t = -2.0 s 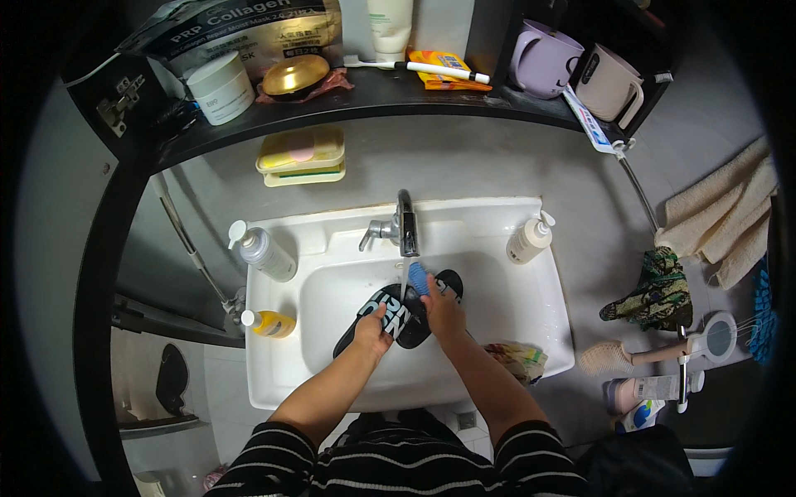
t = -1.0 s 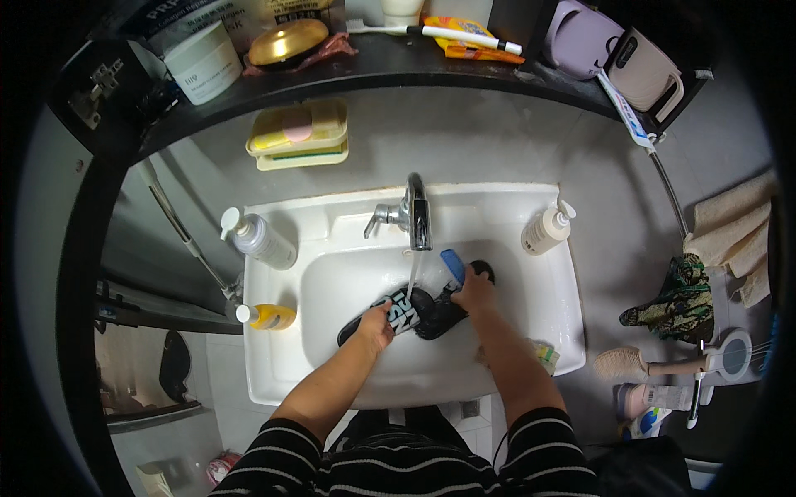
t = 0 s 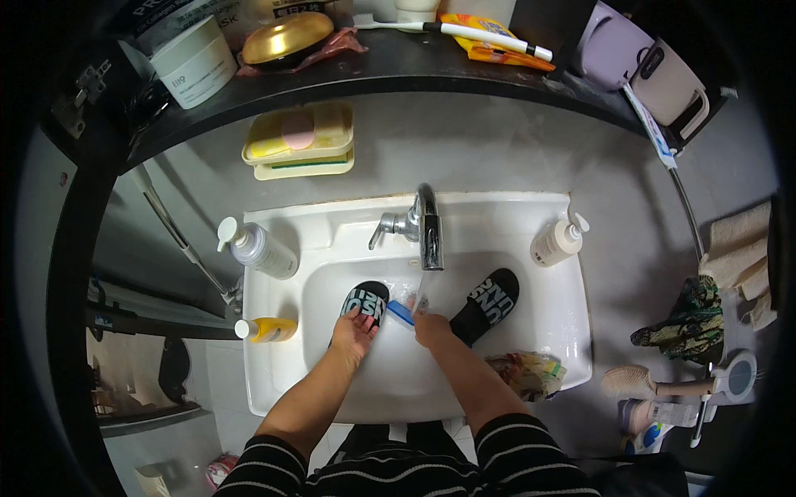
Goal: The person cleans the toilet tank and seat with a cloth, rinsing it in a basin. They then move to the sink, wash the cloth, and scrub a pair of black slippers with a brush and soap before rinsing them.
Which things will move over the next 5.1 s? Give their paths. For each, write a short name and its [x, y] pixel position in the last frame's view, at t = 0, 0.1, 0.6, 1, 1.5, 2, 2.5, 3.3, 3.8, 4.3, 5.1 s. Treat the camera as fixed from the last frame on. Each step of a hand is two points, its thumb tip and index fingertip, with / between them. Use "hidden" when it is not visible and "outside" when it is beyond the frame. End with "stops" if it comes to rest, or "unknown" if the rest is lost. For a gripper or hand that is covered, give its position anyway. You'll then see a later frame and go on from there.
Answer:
black slipper with pale lettering: [362, 311] [364, 311] [392, 316] [384, 323] [404, 337] [390, 331] [396, 318] [381, 330] [394, 328] [410, 342] [406, 337]
blue scrub brush: [408, 317] [406, 319] [433, 302] [429, 293] [445, 310] [425, 286] [388, 321] [381, 329] [410, 343] [425, 319] [421, 360]
left hand: [356, 306]/[361, 308] [352, 305]/[359, 306] [394, 297]/[399, 299] [400, 288]/[426, 300] [363, 319]/[359, 320] [383, 339]/[382, 338] [385, 347]/[378, 334] [361, 322]/[381, 333] [376, 328]/[395, 333] [391, 343]/[405, 347] [386, 335]/[399, 341]
right hand: [424, 324]/[417, 303] [421, 326]/[416, 306] [431, 316]/[443, 298] [412, 312]/[441, 280] [425, 322]/[433, 301] [416, 304]/[428, 280] [399, 336]/[399, 314] [382, 346]/[383, 322] [405, 342]/[409, 322] [415, 312]/[413, 315] [412, 320]/[414, 319]

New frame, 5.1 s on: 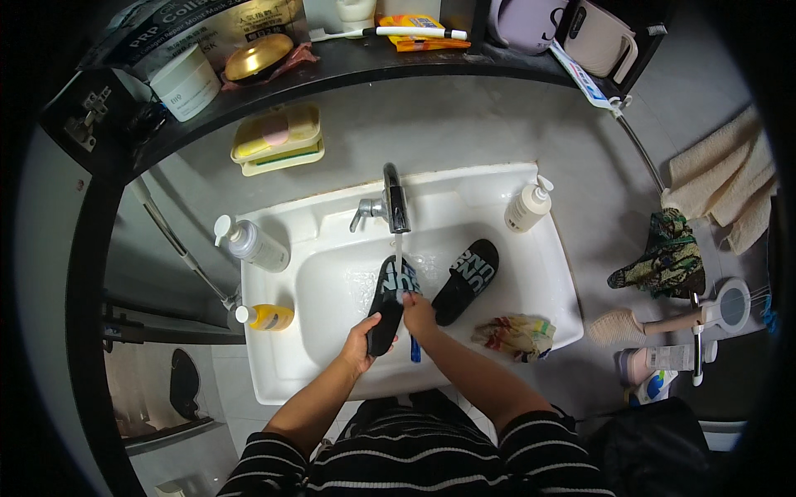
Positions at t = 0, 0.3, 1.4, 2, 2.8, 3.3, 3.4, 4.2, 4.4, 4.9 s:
black slipper with pale lettering: [389, 304] [374, 294] [364, 293] [369, 297] [385, 314] stops
blue scrub brush: [414, 335] [407, 323] [384, 322] [360, 276] [433, 304] [444, 312] [450, 315] [447, 322] [446, 324] [444, 329]
translucent white bottle cap: [710, 352] [710, 352] [710, 352] [710, 352] [710, 352] [710, 352] [710, 352] [710, 352] [711, 352] [696, 371]
left hand: [375, 311]/[388, 317] [367, 309]/[379, 312] [351, 299]/[365, 290] [353, 288]/[368, 287] [356, 268]/[326, 256] [391, 271]/[362, 247] [408, 294]/[384, 267] [635, 383]/[652, 357] [659, 365]/[663, 341] [621, 374]/[631, 346]
right hand: [400, 298]/[402, 298] [394, 295]/[397, 285] [378, 318]/[374, 299] [395, 316]/[393, 301] [438, 324]/[442, 307] [440, 335]/[448, 319] [445, 342]/[454, 326] [654, 383]/[667, 393] [666, 363]/[682, 378] [648, 358]/[676, 390]

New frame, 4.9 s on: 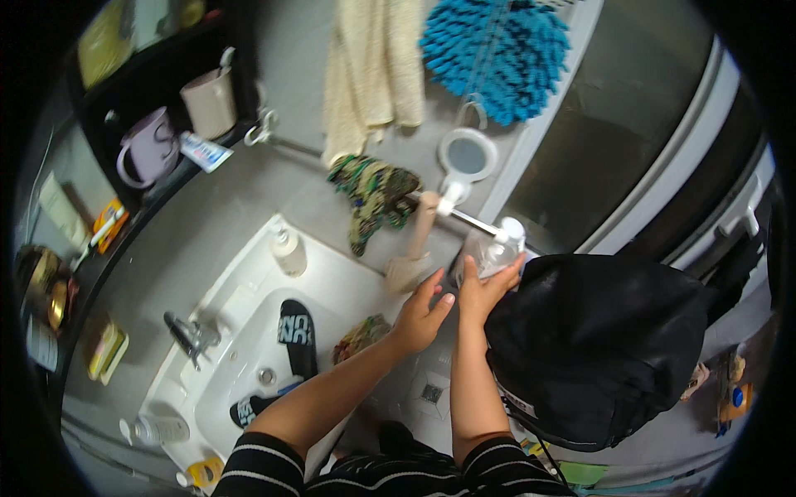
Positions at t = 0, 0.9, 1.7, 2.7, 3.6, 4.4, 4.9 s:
blue scrub brush: [291, 386] [291, 386] [291, 386] [288, 387] [276, 390] [265, 388] [274, 386]
clear liquid soap bottle: [490, 256] [247, 407] [232, 450] [235, 446] [246, 445] [261, 433] [257, 418]
translucent white bottle cap: [511, 230] [230, 389] [206, 380] hidden hidden hidden hidden
left hand: [450, 298]/[442, 271] [272, 424]/[247, 395] [248, 468]/[243, 436] [259, 468]/[229, 458] [265, 466]/[234, 449] [275, 455]/[248, 434] [277, 440]/[246, 422]
right hand: [471, 262]/[528, 253] [251, 392]/[250, 370] [241, 379]/[216, 367] [321, 383]/[321, 381] [323, 381]/[324, 381] [319, 378]/[320, 374] [304, 343]/[286, 315]

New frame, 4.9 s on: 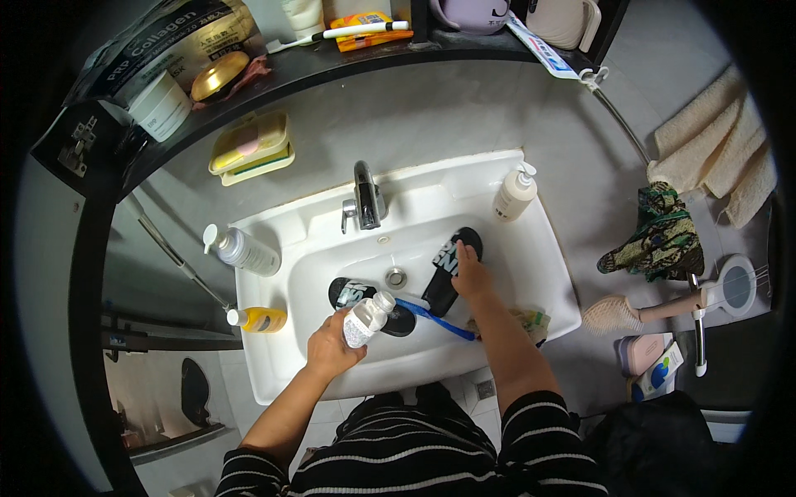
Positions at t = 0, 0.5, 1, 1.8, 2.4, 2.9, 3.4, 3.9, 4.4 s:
clear liquid soap bottle: [366, 319] [413, 272] [423, 276] [411, 315] [436, 315] [544, 340] [598, 374] [664, 382] [689, 344]
translucent white bottle cap: hidden hidden hidden [440, 315] [464, 322] [614, 365] [660, 406] [700, 395] [722, 340]
left hand: [363, 347]/[348, 311] [397, 306]/[387, 266] [404, 305]/[394, 266] [406, 341]/[405, 296] [421, 342]/[430, 292] [514, 360]/[536, 307] [557, 384]/[586, 337] [628, 376]/[650, 338] [629, 352]/[660, 328]
right hand: [454, 278]/[460, 242] [467, 279]/[479, 260] [471, 296]/[481, 283] [440, 316]/[436, 279] [470, 311]/[473, 276] [571, 334]/[609, 297] [625, 376]/[645, 352] [634, 368]/[658, 380] [668, 337]/[692, 352]

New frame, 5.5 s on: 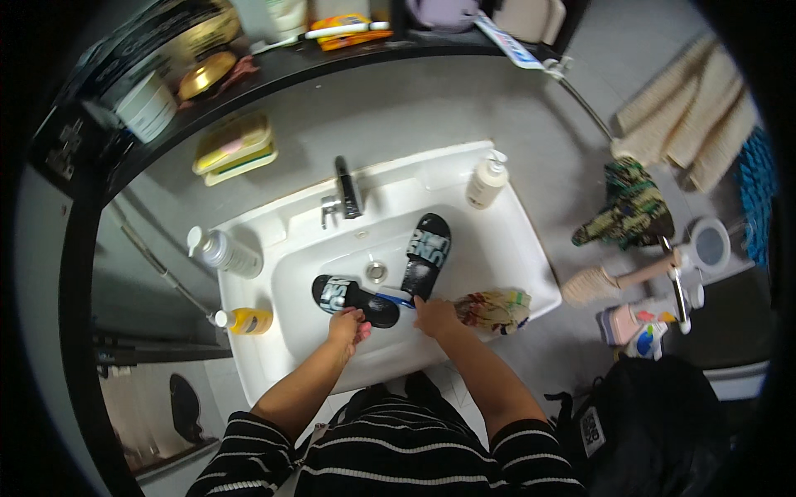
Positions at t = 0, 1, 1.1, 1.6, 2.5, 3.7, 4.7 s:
black slipper with pale lettering: [354, 301] [330, 302] [328, 303] [336, 308] [326, 307] [340, 314] [337, 316]
blue scrub brush: [405, 301] [348, 294] [341, 297] [337, 301] [354, 290] [364, 264] [379, 279]
left hand: [363, 310]/[362, 308] [333, 314]/[326, 308] [332, 314]/[325, 308] [337, 313]/[331, 308] [318, 308]/[327, 307] [327, 314]/[335, 318] [326, 315]/[327, 303]
right hand: [422, 321]/[421, 302] [384, 308]/[379, 289] [376, 309]/[371, 290] [366, 313]/[366, 296] [375, 308]/[374, 289] [378, 287]/[380, 270] [410, 294]/[397, 274]

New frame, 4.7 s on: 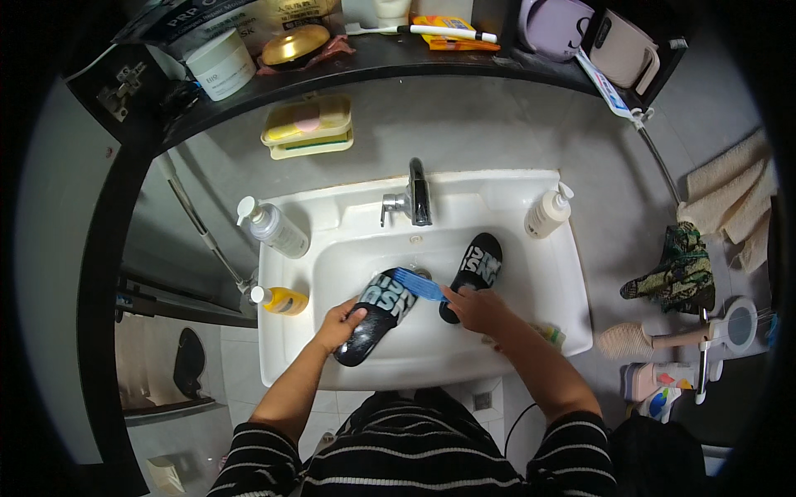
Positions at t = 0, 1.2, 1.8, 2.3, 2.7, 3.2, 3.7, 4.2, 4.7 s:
black slipper with pale lettering: [376, 316] [378, 301] [380, 297] [388, 303] [376, 292] [385, 293] [383, 282] [374, 286] [381, 295]
blue scrub brush: [433, 292] [409, 324] [390, 314] [395, 272] [382, 310] [390, 261] [403, 312] [404, 285] [414, 287]
left hand: [364, 312]/[367, 300] [380, 312]/[367, 306] [384, 315]/[371, 298] [389, 318]/[377, 300] [381, 314]/[367, 299] [388, 315]/[373, 297] [384, 305]/[366, 285] [368, 307]/[361, 288] [365, 318]/[364, 296]
right hand: [452, 309]/[445, 288] [425, 340]/[424, 321] [394, 323]/[397, 308] [398, 306]/[402, 292] [387, 330]/[390, 312] [402, 303]/[407, 284] [408, 333]/[409, 311] [416, 311]/[419, 286] [427, 316]/[430, 289]

